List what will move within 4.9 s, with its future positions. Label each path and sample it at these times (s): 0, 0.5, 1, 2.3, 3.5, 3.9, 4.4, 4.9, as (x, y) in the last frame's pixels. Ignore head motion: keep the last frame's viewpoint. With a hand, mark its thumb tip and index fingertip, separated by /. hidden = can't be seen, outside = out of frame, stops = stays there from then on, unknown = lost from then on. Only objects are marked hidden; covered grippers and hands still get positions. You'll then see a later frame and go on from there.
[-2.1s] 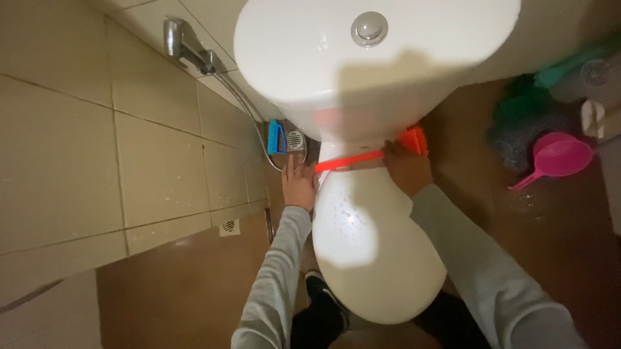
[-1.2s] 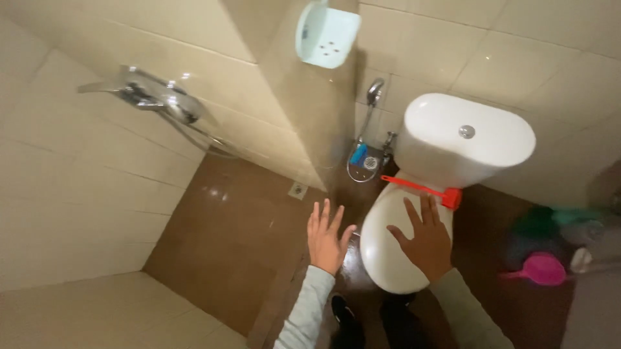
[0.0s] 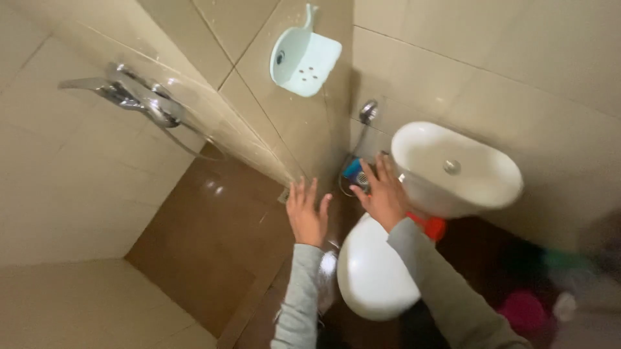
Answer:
chrome bidet sprayer: (369, 112) (369, 112) (369, 112) (345, 79) (432, 339) hidden hidden hidden
left hand: (330, 195)/(315, 179) (333, 180)/(320, 168) (336, 171)/(326, 160) (347, 166)/(337, 157) (379, 264)/(371, 237) (382, 249)/(381, 230) (380, 253)/(378, 236) (372, 233)/(362, 214)
right hand: (354, 187)/(365, 159) (353, 163)/(361, 140) (347, 144)/(361, 129) (364, 123)/(367, 118) (397, 256)/(389, 244) (389, 271)/(382, 254) (377, 274)/(373, 242) (373, 281)/(361, 246)

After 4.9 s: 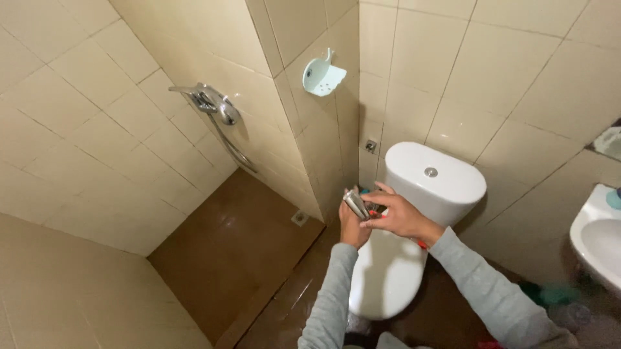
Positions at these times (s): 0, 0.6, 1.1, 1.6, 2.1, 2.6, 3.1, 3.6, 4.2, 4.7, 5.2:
chrome bidet sprayer: (356, 205) (379, 201) (358, 227) (352, 195) (351, 187) (351, 184) (366, 182) (391, 182) (358, 193) (330, 200) (325, 202)
left hand: (372, 213)/(365, 195) (365, 228)/(366, 224) (346, 226)/(349, 219) (339, 221)/(339, 214) (342, 222)/(344, 216) (338, 219)/(339, 213) (357, 212)/(355, 211) (366, 205)/(366, 204) (351, 210)/(353, 206) (337, 221)/(337, 214) (331, 228)/(330, 224)
right hand: (365, 227)/(359, 201) (377, 220)/(377, 191) (368, 234)/(346, 218) (350, 214)/(344, 188) (347, 205)/(343, 178) (347, 202)/(342, 178) (361, 200)/(360, 166) (383, 196)/(386, 162) (357, 206)/(352, 181) (333, 216)/(323, 193) (324, 222)/(316, 203)

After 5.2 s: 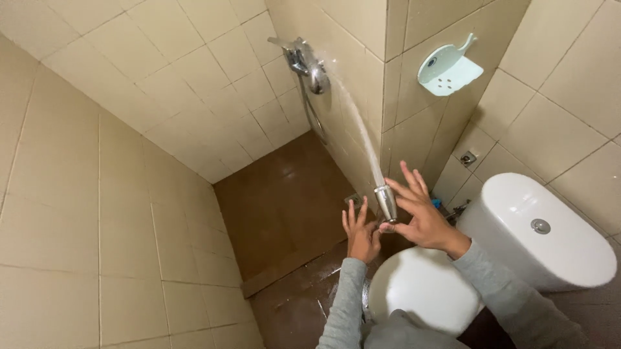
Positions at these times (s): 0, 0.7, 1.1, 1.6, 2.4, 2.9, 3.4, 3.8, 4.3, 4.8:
chrome bidet sprayer: (386, 204) (360, 218) (374, 217) (400, 214) (348, 228) (341, 232) (399, 228) (438, 251) (495, 270) (459, 281)
left hand: (380, 229)/(381, 224) (364, 226)/(368, 220) (377, 229)/(380, 227) (390, 248)/(392, 244) (357, 259)/(357, 253) (355, 245)/(359, 243) (385, 245)/(387, 239) (420, 244)/(428, 236) (431, 275)/(432, 266) (388, 279)/(390, 274)
right hand: (381, 231)/(379, 206) (359, 238)/(350, 209) (371, 239)/(368, 205) (389, 237)/(393, 203) (339, 246)/(340, 218) (331, 244)/(335, 221) (381, 243)/(399, 214) (429, 264)/(450, 235) (484, 282)/(506, 270) (446, 284)/(456, 276)

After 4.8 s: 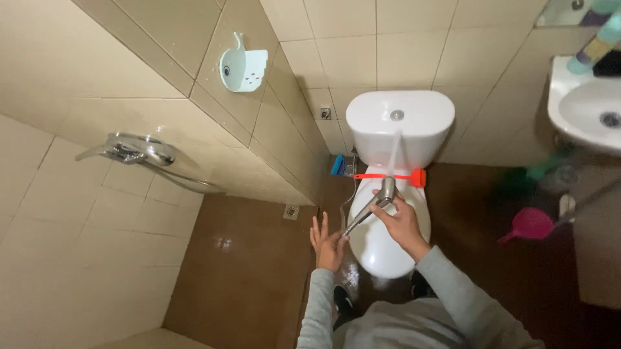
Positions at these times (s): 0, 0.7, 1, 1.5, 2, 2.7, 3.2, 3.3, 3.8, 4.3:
chrome bidet sprayer: (381, 197) (358, 222) (385, 234) (391, 241) (353, 235) (337, 248) (354, 247) (352, 244) (346, 242) (347, 245)
left hand: (346, 239)/(345, 233) (338, 257)/(339, 252) (352, 265)/(352, 259) (352, 274)/(353, 265) (333, 274)/(334, 267) (358, 273)/(353, 264) (360, 263)/(355, 257) (359, 260)/(353, 254) (353, 253)/(346, 248) (350, 252)/(347, 245)
right hand: (372, 209)/(374, 197) (346, 237)/(351, 223) (373, 246)/(381, 227) (380, 250)/(384, 237) (342, 253)/(344, 237) (340, 279)/(329, 255) (358, 279)/(347, 254) (356, 277)/(350, 255) (349, 274)/(348, 255) (349, 278)/(340, 255)

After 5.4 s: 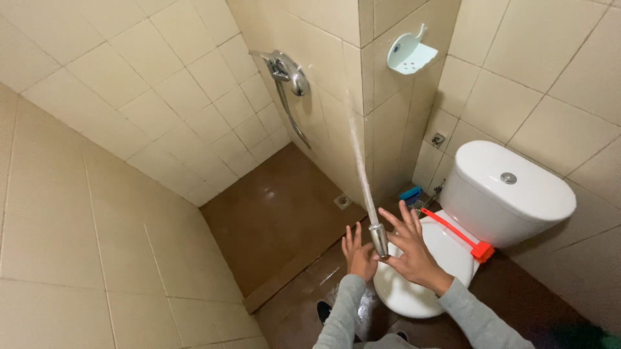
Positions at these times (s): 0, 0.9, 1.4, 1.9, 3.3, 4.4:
chrome bidet sprayer: (379, 241) (364, 242) (367, 243) (388, 241) (394, 247) (388, 249)
left hand: (378, 255)/(379, 247) (370, 254)/(371, 245) (370, 256)/(371, 250) (392, 253)/(390, 235) (400, 280)/(395, 278) (399, 289)/(394, 287)
right hand: (374, 260)/(371, 237) (356, 258)/(355, 237) (356, 257)/(358, 237) (385, 257)/(383, 237) (391, 262)/(392, 247) (384, 262)/(385, 251)

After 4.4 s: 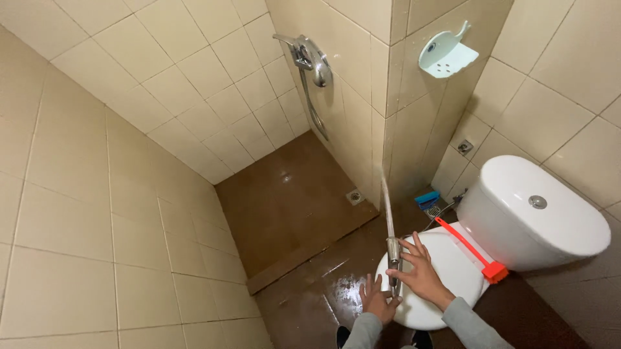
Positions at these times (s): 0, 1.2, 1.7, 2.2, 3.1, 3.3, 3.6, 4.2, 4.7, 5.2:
chrome bidet sprayer: (394, 260) (395, 264) (396, 264) (394, 264) (394, 254) (394, 247) (394, 239) (408, 227) (412, 221) (413, 216)
left hand: (401, 301)/(396, 297) (401, 308)/(395, 307) (402, 309)/(395, 308) (402, 308)/(395, 308) (401, 290)/(396, 289) (395, 276)/(392, 273) (395, 259)/(390, 259) (402, 242)/(404, 239) (407, 231)/(403, 228) (408, 227)/(404, 220)
right hand: (388, 275)/(391, 262) (389, 276)/(391, 265) (389, 277)/(390, 267) (389, 278)/(390, 266) (388, 271)/(387, 251) (387, 269)/(389, 250) (387, 262)/(389, 237) (400, 250)/(406, 226) (406, 243)/(411, 218) (406, 237)/(409, 214)

